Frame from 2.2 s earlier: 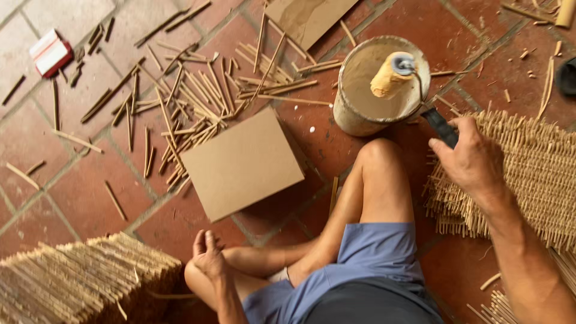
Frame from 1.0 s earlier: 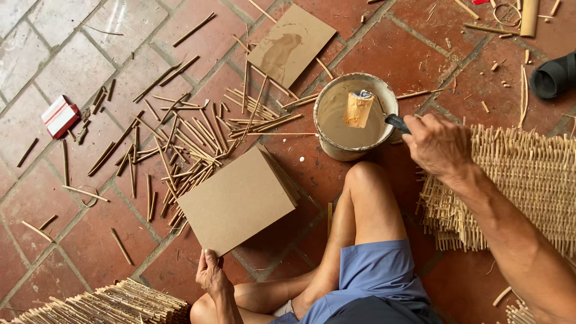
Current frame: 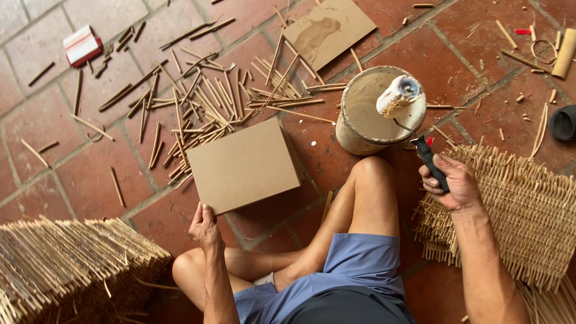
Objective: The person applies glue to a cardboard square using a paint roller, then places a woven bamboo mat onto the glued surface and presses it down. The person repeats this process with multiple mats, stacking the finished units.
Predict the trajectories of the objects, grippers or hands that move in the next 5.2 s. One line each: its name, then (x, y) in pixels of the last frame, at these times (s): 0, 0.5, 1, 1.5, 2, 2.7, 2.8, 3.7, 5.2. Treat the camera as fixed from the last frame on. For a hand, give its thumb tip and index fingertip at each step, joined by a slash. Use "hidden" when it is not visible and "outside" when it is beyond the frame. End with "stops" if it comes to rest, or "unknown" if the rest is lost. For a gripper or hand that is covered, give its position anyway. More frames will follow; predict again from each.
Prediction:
paint roller with black handle: (412, 128) (387, 97) (248, 144) (244, 141) (243, 125) (223, 129) (245, 117) (308, 127) (212, 178)
left hand: (206, 205)/(202, 199) (213, 202)/(210, 198) (216, 199)/(213, 194) (218, 201)/(214, 196) (218, 202)/(213, 196) (217, 201)/(213, 196) (217, 202)/(212, 196) (220, 201)/(216, 196) (221, 211)/(212, 199)
right hand: (440, 155)/(427, 156) (419, 136)/(405, 138) (284, 142)/(276, 130) (280, 132)/(274, 121) (278, 112)/(273, 103) (251, 112)/(249, 105) (272, 105)/(270, 96) (336, 120)/(328, 109) (215, 212)/(224, 210)

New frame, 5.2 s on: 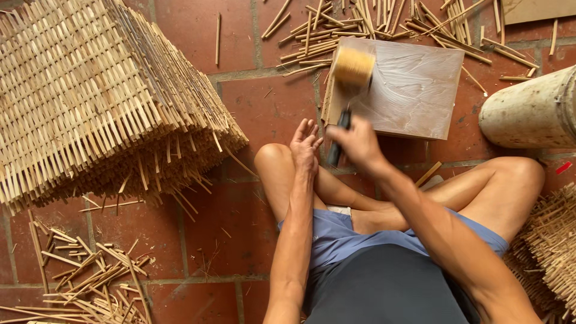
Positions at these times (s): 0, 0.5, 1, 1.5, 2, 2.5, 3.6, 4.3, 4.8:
paint roller with black handle: (349, 95) (354, 77) (364, 114) (470, 145) (458, 89) (446, 122) (471, 73) (504, 96) (344, 106)
left hand: (314, 132)/(307, 115) (298, 127)/(300, 117) (295, 128)/(297, 119) (295, 130)/(297, 122) (292, 133)/(295, 125) (297, 131)/(300, 123) (298, 129)/(302, 123) (300, 127)/(305, 121) (310, 126)/(313, 119)
right hand: (332, 131)/(340, 135) (337, 115)/(343, 122) (404, 127)/(408, 120) (495, 179)/(498, 170) (437, 127)/(438, 129) (454, 156)/(461, 147) (507, 82)/(519, 62) (539, 108)/(571, 101) (375, 117)/(392, 109)

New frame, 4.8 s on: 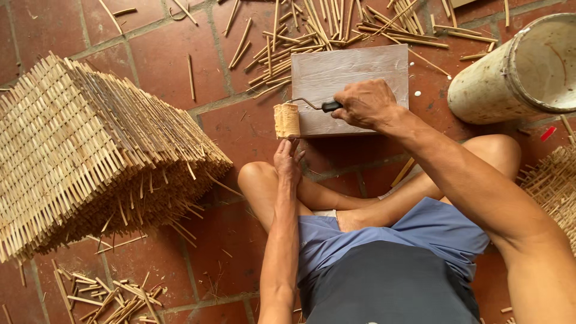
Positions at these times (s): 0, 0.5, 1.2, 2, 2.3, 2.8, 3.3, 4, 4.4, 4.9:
paint roller with black handle: (308, 112) (498, 118) (570, 117) (570, 125) stops
woven bamboo mat: (553, 198) (553, 198) (553, 198) (553, 198) (567, 240) outside outside (380, 175) (362, 167) (315, 114)
left hand: (288, 136)/(290, 128) (282, 131)/(292, 124) (277, 125)/(287, 125) (267, 146)/(271, 140) (268, 151)/(268, 145) (267, 156)/(259, 148) (379, 193)/(384, 175) (320, 173)/(323, 164) (311, 182)/(310, 169) (285, 118)/(281, 110)
right hand: (339, 116)/(354, 106) (540, 140)/(555, 131) (549, 166)/outside outside outside outside outside (466, 190)/(458, 180) (440, 173)/(435, 160) (394, 116)/(402, 105)

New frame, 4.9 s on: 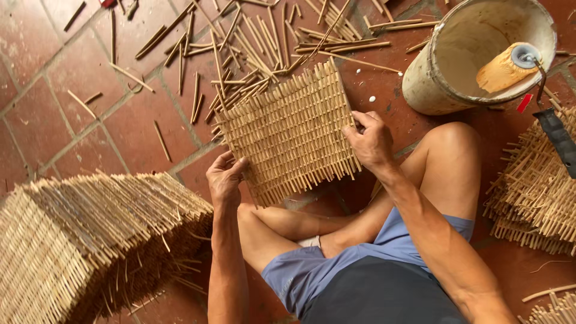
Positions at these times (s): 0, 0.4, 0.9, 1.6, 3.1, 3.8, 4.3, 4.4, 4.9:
woven bamboo mat: (288, 133) (289, 131) (288, 131) (293, 130) (325, 133) (317, 124) (320, 127) (320, 127) (288, 123)
left hand: (244, 159)/(240, 151) (244, 152)/(239, 146) (244, 152)/(236, 147) (248, 155)/(244, 153) (245, 180)/(241, 167) (253, 152)/(251, 148) (250, 159)/(247, 153) (250, 160)/(247, 154) (207, 179)/(205, 171)
right hand: (348, 128)/(355, 113) (354, 121)/(357, 109) (351, 119)/(352, 117) (354, 122)/(353, 121) (395, 141)/(396, 135) (375, 124)/(378, 121) (379, 134)/(382, 129) (380, 136)/(382, 131) (373, 132)/(376, 125)

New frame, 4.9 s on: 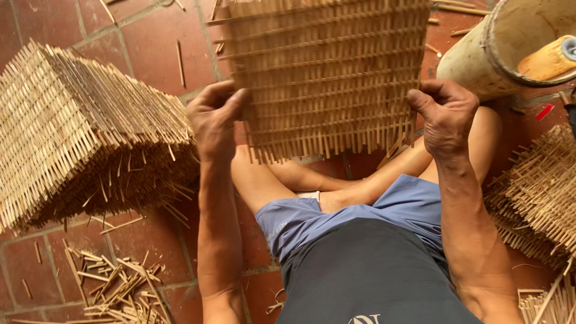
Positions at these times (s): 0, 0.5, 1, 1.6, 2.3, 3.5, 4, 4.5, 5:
woven bamboo mat: (326, 72) (272, 53) (288, 87) (322, 121) (321, 123) (254, 103) (13, 95) (49, 103) (50, 110)
left hand: (243, 93)/(241, 86) (180, 103)/(171, 95) (197, 152)/(188, 149) (265, 138)/(262, 131) (270, 132)/(267, 127) (153, 184)/(140, 175) outside outside outside
right hand: (412, 95)/(416, 90) (389, 58)/(394, 49) (387, 99)/(392, 89) (378, 120)/(380, 104) (376, 128)/(380, 115) (315, 99)/(312, 83) (59, 44)/(48, 37) (89, 73)/(85, 64) (86, 77)/(82, 75)

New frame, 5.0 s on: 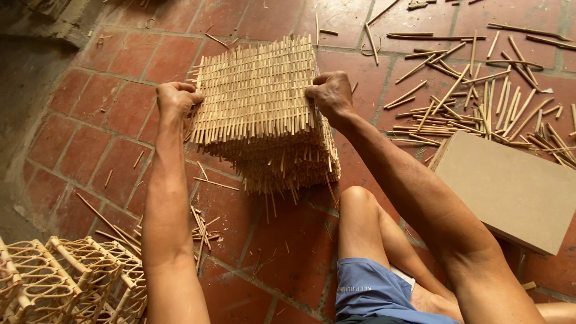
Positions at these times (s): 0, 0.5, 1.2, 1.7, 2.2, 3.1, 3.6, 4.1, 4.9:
woven bamboo mat: (256, 92) (257, 94) (261, 95) (258, 105) (258, 105) (258, 105) hidden hidden hidden
left hand: (201, 95)/(196, 88) (202, 96)/(199, 90) (264, 77)/(231, 74) (274, 79)/(233, 61) (270, 88)/(248, 68) (419, 212)/(416, 200) (408, 210)/(401, 196) (413, 209)/(403, 195) (421, 208)/(412, 195)
right hand: (310, 92)/(308, 89) (310, 94)/(312, 86) (289, 86)/(276, 68) (300, 96)/(298, 98) outside outside outside outside outside

